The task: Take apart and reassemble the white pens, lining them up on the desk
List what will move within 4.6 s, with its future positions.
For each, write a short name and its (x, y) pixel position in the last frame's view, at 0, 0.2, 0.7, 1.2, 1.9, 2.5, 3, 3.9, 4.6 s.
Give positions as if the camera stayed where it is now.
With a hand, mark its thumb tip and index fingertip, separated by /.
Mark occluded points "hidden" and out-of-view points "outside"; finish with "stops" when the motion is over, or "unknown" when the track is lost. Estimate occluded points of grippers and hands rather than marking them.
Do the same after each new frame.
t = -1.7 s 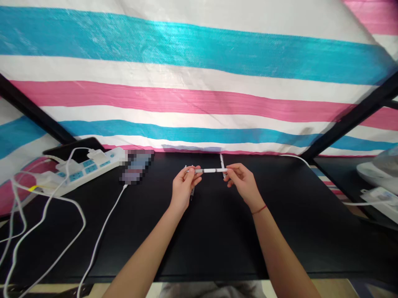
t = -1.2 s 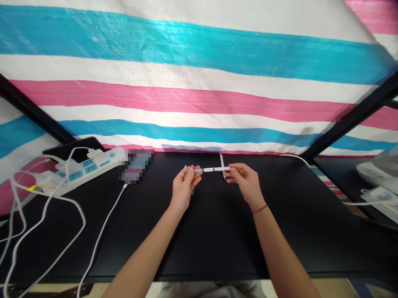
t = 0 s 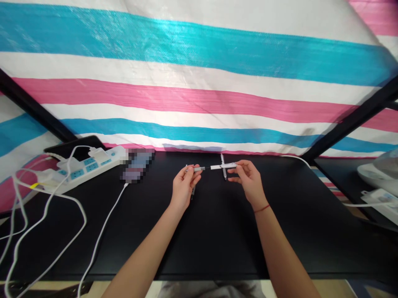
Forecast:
white pen with grey grip: (215, 167) (219, 164) (222, 163) (223, 163) (223, 164) (230, 162) (230, 162) (225, 164) (217, 162)
left hand: (192, 167)/(193, 167) (189, 167)/(191, 166) (192, 168)/(194, 166) (210, 178)/(209, 175) (207, 176)/(204, 173) (201, 172)/(198, 169) (201, 174)/(199, 169) (207, 176)/(205, 174) (192, 168)/(191, 166)
right hand: (238, 166)/(237, 165) (243, 164)/(244, 163) (245, 164)/(245, 163) (240, 164)/(241, 164) (238, 164)/(237, 165) (247, 162)/(247, 163) (245, 163)/(245, 164) (241, 164)/(240, 164) (240, 166)/(241, 164)

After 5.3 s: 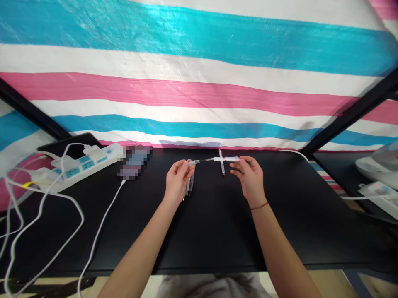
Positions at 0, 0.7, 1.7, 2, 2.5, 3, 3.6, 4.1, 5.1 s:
white pen with grey grip: (216, 159) (213, 164) (211, 164) (211, 164) (211, 165) (211, 166) (222, 172) (222, 176) (222, 178)
left hand: (188, 163)/(185, 162) (194, 166)/(191, 164) (191, 166)/(188, 163) (191, 165)/(188, 163) (192, 166)/(188, 164) (193, 166)/(189, 165) (219, 190)/(222, 183) (222, 191)/(223, 187) (224, 192)/(222, 189)
right hand: (241, 159)/(242, 159) (234, 162)/(235, 160) (233, 163)/(230, 163) (232, 164)/(229, 163) (231, 164)/(228, 171) (226, 170)/(226, 164) (225, 169)/(230, 156) (226, 169)/(227, 157) (224, 171)/(226, 158)

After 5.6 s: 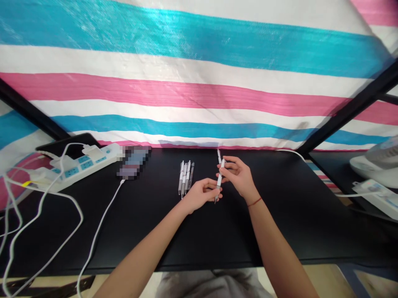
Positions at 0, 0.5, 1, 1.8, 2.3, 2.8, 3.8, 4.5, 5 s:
white pen with grey grip: (220, 179) (217, 172) (199, 158) (223, 163) (224, 161) (222, 157) stops
dark translucent pen: (192, 175) (192, 175) (192, 175) (192, 175) (194, 174) (209, 173) (209, 169) (208, 167) (208, 166)
left hand: (222, 191)/(221, 187) (218, 185)/(218, 180) (203, 171)/(200, 165) (189, 169)/(191, 166) (197, 179)/(191, 177) (205, 177)/(206, 174) (199, 172)/(201, 170) (195, 169)/(199, 168) (195, 168)/(195, 167)
right hand: (223, 170)/(224, 158) (225, 165)/(227, 152) (213, 174)/(212, 176) (227, 172)/(228, 172) (225, 169)/(224, 167) (221, 165)/(220, 171) (223, 165)/(224, 166) stops

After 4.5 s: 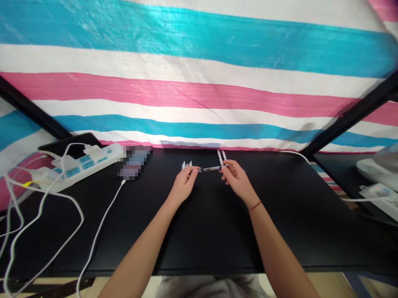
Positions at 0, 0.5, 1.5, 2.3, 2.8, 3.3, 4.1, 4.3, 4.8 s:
dark translucent pen: (210, 169) (210, 168) (208, 158) (214, 165) (212, 166) (212, 166) (211, 168) (211, 168) (218, 172)
left hand: (197, 171)/(201, 169) (197, 169)/(196, 169) (195, 168)/(193, 165) (199, 171)/(199, 167) (197, 169)/(195, 166) (197, 169)/(195, 166) (197, 169)/(196, 166) (196, 168)/(195, 167) (211, 183)/(208, 182)
right hand: (223, 169)/(222, 166) (226, 168)/(224, 165) (242, 160)/(239, 157) (238, 161)/(235, 159) (234, 163)/(229, 166) (234, 162)/(231, 170) (228, 167)/(227, 170) (225, 172)/(224, 166) (229, 166)/(233, 155)

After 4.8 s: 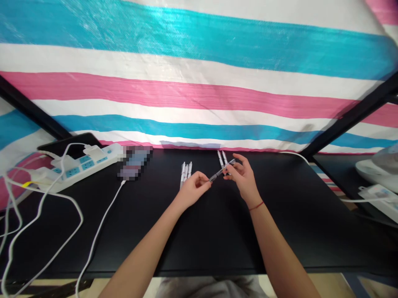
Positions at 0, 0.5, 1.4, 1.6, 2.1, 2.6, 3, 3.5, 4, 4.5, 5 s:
dark translucent pen: (218, 173) (220, 180) (220, 181) (220, 181) (220, 181) (220, 181) (220, 182) (220, 182) (210, 169) (217, 159) (232, 165)
left hand: (212, 184)/(209, 182) (220, 193)/(220, 184) (220, 193)/(220, 186) (220, 192)/(220, 185) (220, 191)/(221, 185) (220, 192)/(220, 185) (220, 192)/(220, 185) (221, 192)/(219, 186) (213, 181)/(211, 175) (208, 177)/(204, 167) (194, 171)/(194, 165)
right hand: (230, 166)/(233, 155) (221, 174)/(222, 164) (221, 173)/(224, 163) (221, 173)/(224, 164) (221, 173)/(224, 163) (221, 173)/(223, 163) (221, 173)/(224, 164) (222, 173)/(224, 163) (216, 177)/(216, 166) (223, 172)/(222, 173) (235, 172)/(234, 175)

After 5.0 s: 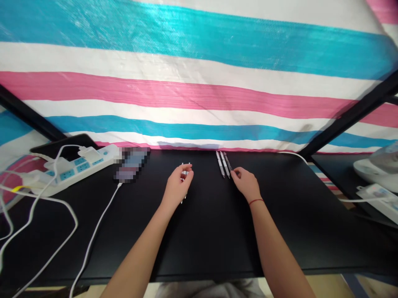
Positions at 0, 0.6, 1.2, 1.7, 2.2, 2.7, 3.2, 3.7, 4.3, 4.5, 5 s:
white pen with grey grip: (189, 178) (191, 176) (210, 175) (210, 174) (210, 171) stops
left hand: (192, 173)/(192, 166) (192, 181)/(188, 181) (203, 181)/(205, 178) (196, 175)/(200, 180) (194, 172)/(196, 168) stops
right hand: (233, 173)/(233, 175) (234, 171)/(233, 173) (224, 170)/(222, 174) (223, 173)/(220, 171) (226, 170)/(226, 166) (231, 164)/(227, 167) (230, 165)/(228, 174) (227, 169)/(227, 173) (229, 166)/(226, 174) (224, 171)/(224, 168) (228, 166)/(226, 169)

